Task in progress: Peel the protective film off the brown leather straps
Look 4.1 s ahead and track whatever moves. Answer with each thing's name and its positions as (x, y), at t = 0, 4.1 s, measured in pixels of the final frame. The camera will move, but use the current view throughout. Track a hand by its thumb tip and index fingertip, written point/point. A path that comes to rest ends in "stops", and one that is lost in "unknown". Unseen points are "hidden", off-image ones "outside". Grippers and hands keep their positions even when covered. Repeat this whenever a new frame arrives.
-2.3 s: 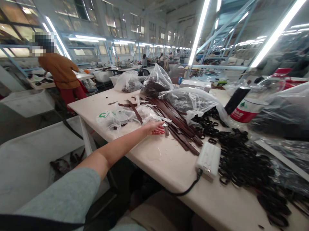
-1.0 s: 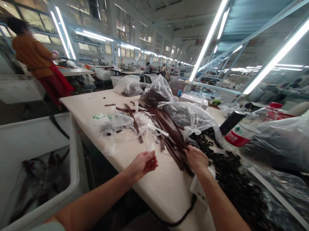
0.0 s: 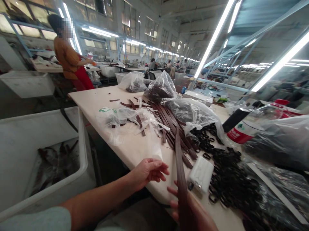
clear plastic film sleeve: (154, 146) (181, 142)
left hand: (162, 161)/(165, 167) (185, 165)/(184, 168)

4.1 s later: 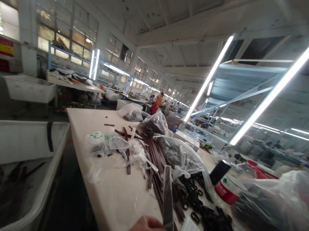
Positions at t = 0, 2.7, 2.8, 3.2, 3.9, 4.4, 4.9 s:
brown leather strap: (168, 209) outside outside outside outside outside outside
clear plastic film sleeve: (168, 192) outside outside outside outside outside outside
left hand: (170, 230)/outside outside outside (156, 223)/(157, 230) (150, 214)/(149, 220) outside outside

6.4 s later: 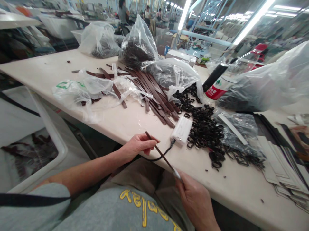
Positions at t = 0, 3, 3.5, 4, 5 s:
brown leather strap: (170, 166) hidden hidden (185, 165) (184, 166)
handful of small brown leather loops: hidden hidden (98, 90) (124, 93) (162, 125)
left hand: (157, 141)/(158, 143) (104, 99)/(96, 99) (103, 92)/(98, 91) (131, 96)/(129, 95) (162, 117)/(160, 118)

